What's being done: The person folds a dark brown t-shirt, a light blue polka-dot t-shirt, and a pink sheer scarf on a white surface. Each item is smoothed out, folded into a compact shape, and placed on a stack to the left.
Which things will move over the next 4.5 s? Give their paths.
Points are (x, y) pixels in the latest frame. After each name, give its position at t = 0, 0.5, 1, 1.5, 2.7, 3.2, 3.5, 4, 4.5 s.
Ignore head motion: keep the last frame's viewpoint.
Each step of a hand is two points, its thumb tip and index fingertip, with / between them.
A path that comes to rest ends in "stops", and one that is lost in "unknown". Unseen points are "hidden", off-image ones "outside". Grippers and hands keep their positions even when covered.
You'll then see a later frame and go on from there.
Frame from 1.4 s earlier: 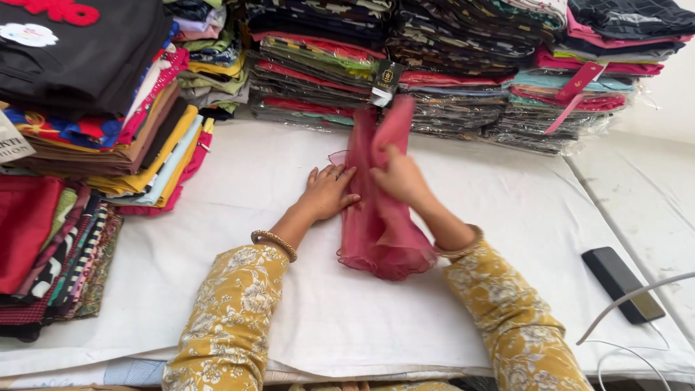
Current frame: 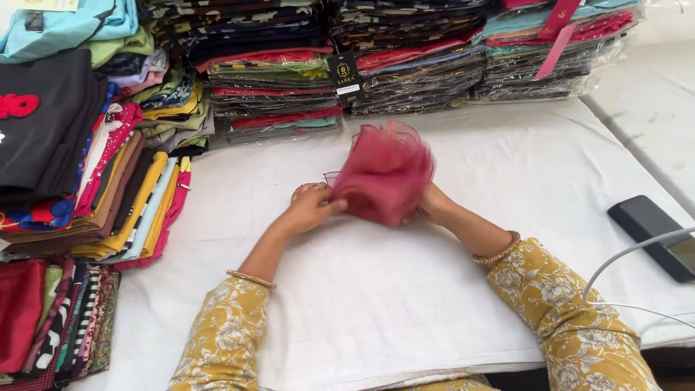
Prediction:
pink sheer scarf: (382, 176) (372, 175) (375, 198) (368, 206) (367, 195) (368, 193) (356, 184) outside (13, 276)
left hand: (346, 219)/(343, 205) (348, 193)/(332, 212) (367, 210)/(366, 197) (352, 194)/(351, 187) (355, 192)/(347, 197) (362, 199)/(331, 174) (362, 189)/(351, 165) outside (19, 284)/outside
right hand: (393, 184)/(380, 189) (392, 183)/(396, 160) (378, 219)/(371, 192) (389, 264)/(369, 206) (381, 200)/(375, 183) (379, 204)/(371, 184) (382, 200)/(371, 181) (376, 219)/(364, 202) (376, 225)/(365, 208)

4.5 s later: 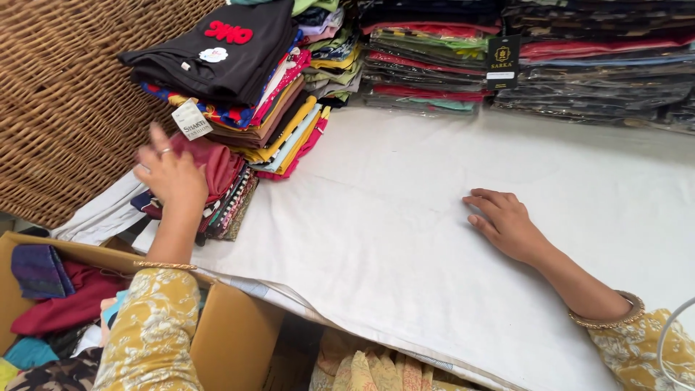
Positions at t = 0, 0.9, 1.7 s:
pink sheer scarf: (206, 160) (206, 156) (199, 144)
left hand: (207, 166)/(189, 154) (241, 149)/(211, 143) (82, 326)/(52, 324)

